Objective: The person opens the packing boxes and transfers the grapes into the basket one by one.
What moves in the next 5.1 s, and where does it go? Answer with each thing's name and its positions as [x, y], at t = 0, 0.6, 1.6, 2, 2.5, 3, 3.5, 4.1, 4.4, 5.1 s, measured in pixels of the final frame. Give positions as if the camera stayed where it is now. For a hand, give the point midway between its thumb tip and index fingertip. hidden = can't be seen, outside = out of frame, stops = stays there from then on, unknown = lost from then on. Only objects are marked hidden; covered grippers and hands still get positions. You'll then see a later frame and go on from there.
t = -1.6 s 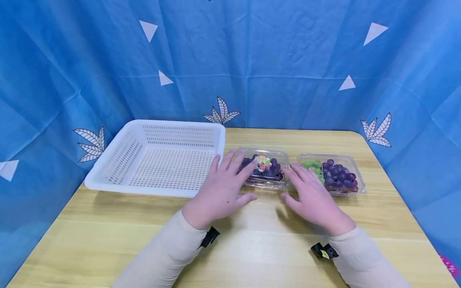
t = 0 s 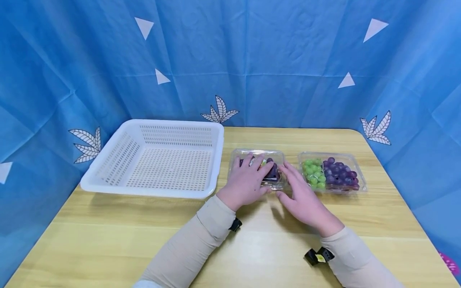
left hand: [271, 176] [270, 178] [270, 177] [270, 175] [271, 175] [271, 173] [269, 176] [270, 177] [266, 177] [258, 174]
right hand: [276, 179] [281, 176] [279, 177] [280, 176] [280, 174] [282, 173] [286, 172] [284, 174] [284, 172] [290, 171]

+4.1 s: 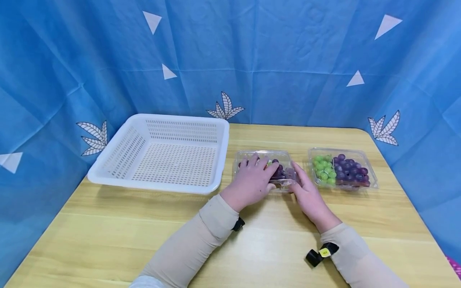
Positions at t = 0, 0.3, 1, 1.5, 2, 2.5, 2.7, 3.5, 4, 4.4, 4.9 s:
clear clamshell box with sticker: [264, 170] [265, 171] [270, 168] [270, 168] [269, 169] [270, 168] [271, 167] [271, 163] [270, 158] [267, 161] [266, 162]
left hand: [275, 175] [271, 174] [263, 171] [262, 172] [260, 165] [262, 163] [264, 159] [262, 149] [262, 147] [265, 151] [270, 161]

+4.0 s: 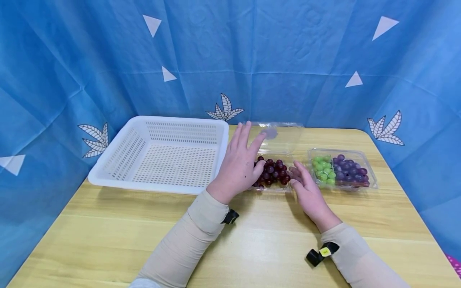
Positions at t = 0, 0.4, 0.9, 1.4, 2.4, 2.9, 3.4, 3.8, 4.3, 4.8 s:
clear clamshell box with sticker: [269, 158] [266, 162] [266, 163] [264, 163] [263, 164] [263, 165] [261, 165] [262, 165] [263, 165] [262, 169]
left hand: [261, 147] [264, 152] [269, 162] [271, 169] [267, 172] [266, 173] [265, 173] [264, 174] [265, 170] [267, 162]

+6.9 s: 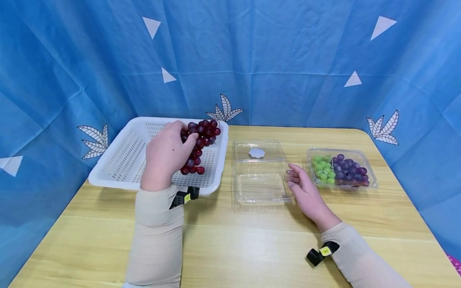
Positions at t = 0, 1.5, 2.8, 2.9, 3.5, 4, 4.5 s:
clear clamshell box with sticker: [261, 172] [258, 171] [242, 161] stops
plain clear clamshell box: [342, 169] [342, 169] [342, 169] [342, 169] [342, 169] [340, 169] [323, 173]
bunch of dark red grapes: [197, 142] [199, 161] stops
bunch of green grapes: [324, 170] [324, 170] [324, 170] [324, 170] [324, 170] [321, 170] [306, 176]
bunch of purple grapes: [350, 171] [350, 171] [350, 171] [350, 171] [350, 171] [347, 172] [330, 173]
left hand: [189, 133] [209, 146] [225, 152] [226, 152] [229, 151] [243, 153] [251, 158]
right hand: [287, 174] [287, 173] [294, 164] [303, 158] [368, 153] [352, 161] [330, 172]

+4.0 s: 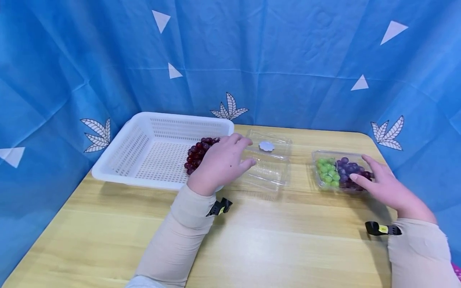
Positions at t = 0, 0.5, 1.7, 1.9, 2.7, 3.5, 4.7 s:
plain clear clamshell box: [346, 172] [329, 175] [313, 173] [311, 172] [312, 173] [312, 172] [313, 161]
bunch of green grapes: [328, 172] [312, 177] hidden hidden hidden hidden [298, 175]
bunch of purple grapes: [354, 174] [336, 176] [320, 174] stops
left hand: [251, 152] [259, 157] [322, 181] [321, 178] [318, 175] [312, 177] [297, 141]
right hand: [358, 164] [336, 174] [321, 173] [320, 174] [320, 174] [320, 173] [327, 170]

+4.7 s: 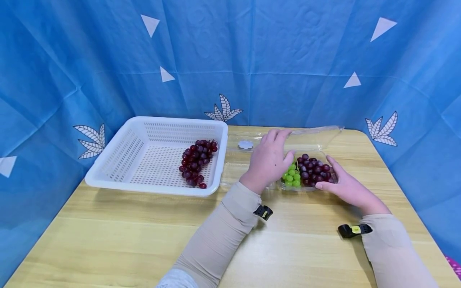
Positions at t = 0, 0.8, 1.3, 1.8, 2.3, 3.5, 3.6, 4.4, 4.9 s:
bunch of green grapes: [290, 174] [290, 174] [293, 172] [294, 174] [295, 177] [294, 176] [293, 175] [300, 169] [304, 166]
left hand: [290, 141] [299, 162] [299, 172] [298, 172] [298, 168] [293, 164] [293, 165] [303, 155] [307, 164]

